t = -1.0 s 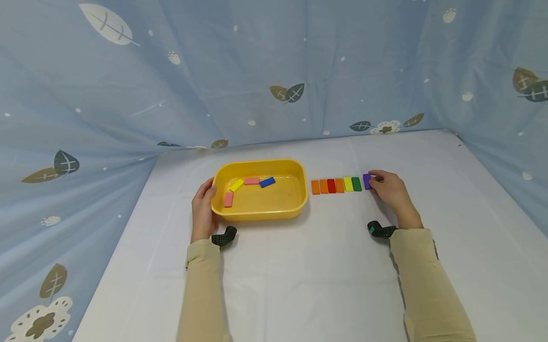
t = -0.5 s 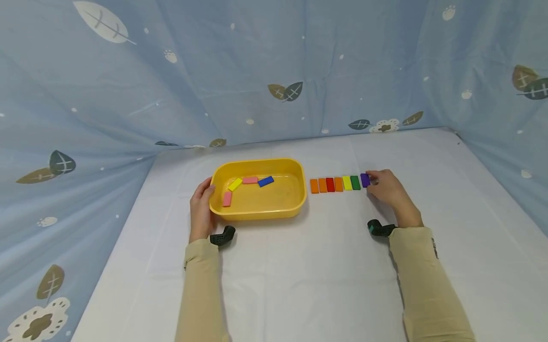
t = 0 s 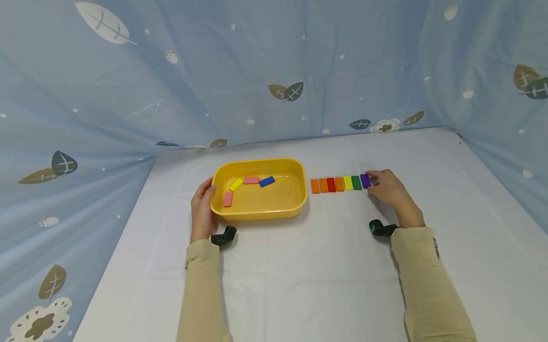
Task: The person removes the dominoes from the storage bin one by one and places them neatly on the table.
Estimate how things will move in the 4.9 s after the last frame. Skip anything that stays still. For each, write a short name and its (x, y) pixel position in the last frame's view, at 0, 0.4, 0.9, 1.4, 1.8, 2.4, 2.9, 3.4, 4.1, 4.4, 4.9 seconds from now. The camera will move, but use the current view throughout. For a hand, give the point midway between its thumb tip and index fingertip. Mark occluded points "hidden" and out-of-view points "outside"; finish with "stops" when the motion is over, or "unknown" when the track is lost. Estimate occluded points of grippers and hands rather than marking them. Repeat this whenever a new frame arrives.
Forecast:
right hand: (369, 181) (371, 178) (368, 175) (356, 167) (331, 168) (280, 198) (257, 203) (244, 193) (245, 196) (249, 195) (250, 195)

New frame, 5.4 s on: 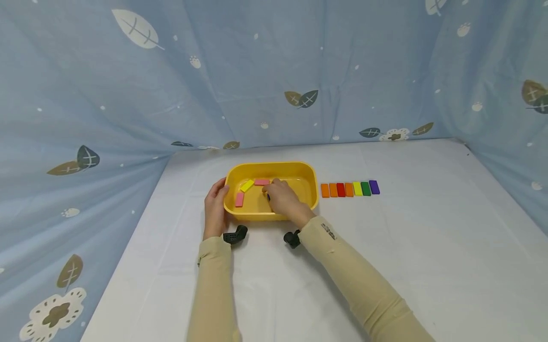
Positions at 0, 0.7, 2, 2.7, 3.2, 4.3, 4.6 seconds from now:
blue domino: (268, 197) (269, 198) (277, 191) (296, 185) (320, 175) (373, 176) (383, 178)
right hand: (263, 196) (264, 199) (271, 192) (291, 184) (318, 171) (375, 168) (385, 171)

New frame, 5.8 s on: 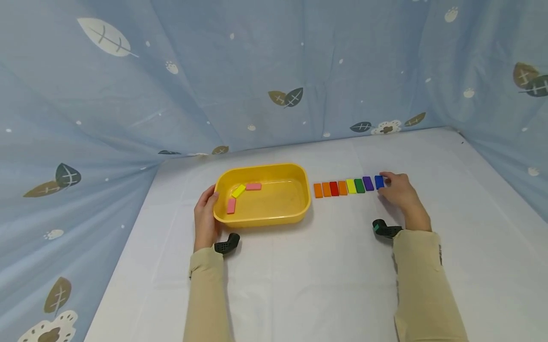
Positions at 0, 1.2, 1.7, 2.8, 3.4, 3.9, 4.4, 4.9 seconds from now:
right hand: (382, 182) (382, 177) (373, 158) (275, 195) (244, 211) (223, 210) (222, 216) (226, 216)

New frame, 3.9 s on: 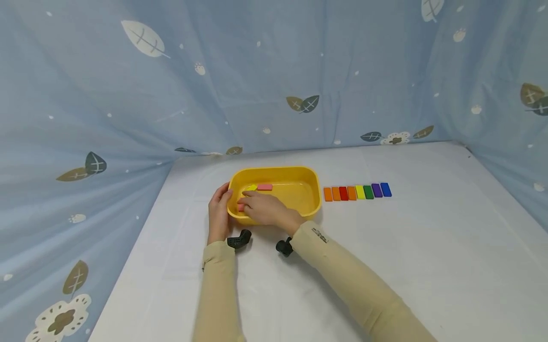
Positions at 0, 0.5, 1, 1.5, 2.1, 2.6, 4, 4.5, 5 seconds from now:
pink domino: (241, 206) (242, 203) (244, 203) hidden hidden hidden (253, 198) (278, 195) (293, 188)
right hand: (237, 207) (235, 212) (239, 212) (242, 213) (239, 217) (235, 217) (247, 201) (273, 192) (290, 185)

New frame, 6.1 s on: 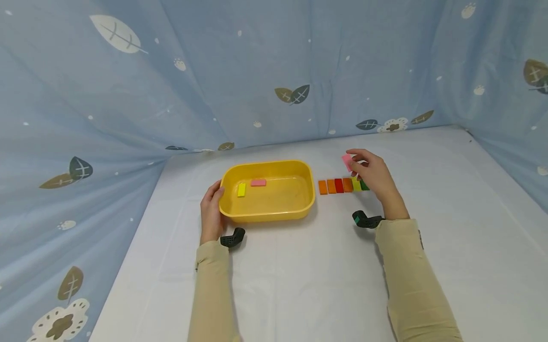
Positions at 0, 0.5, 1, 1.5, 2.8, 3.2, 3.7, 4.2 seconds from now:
pink domino: (348, 161) (364, 165) (381, 169) (392, 174) (391, 178) (391, 179) (391, 178) hidden
right hand: (347, 156) (365, 158) (385, 162) (397, 167) (395, 174) (397, 173) (399, 168) (385, 158)

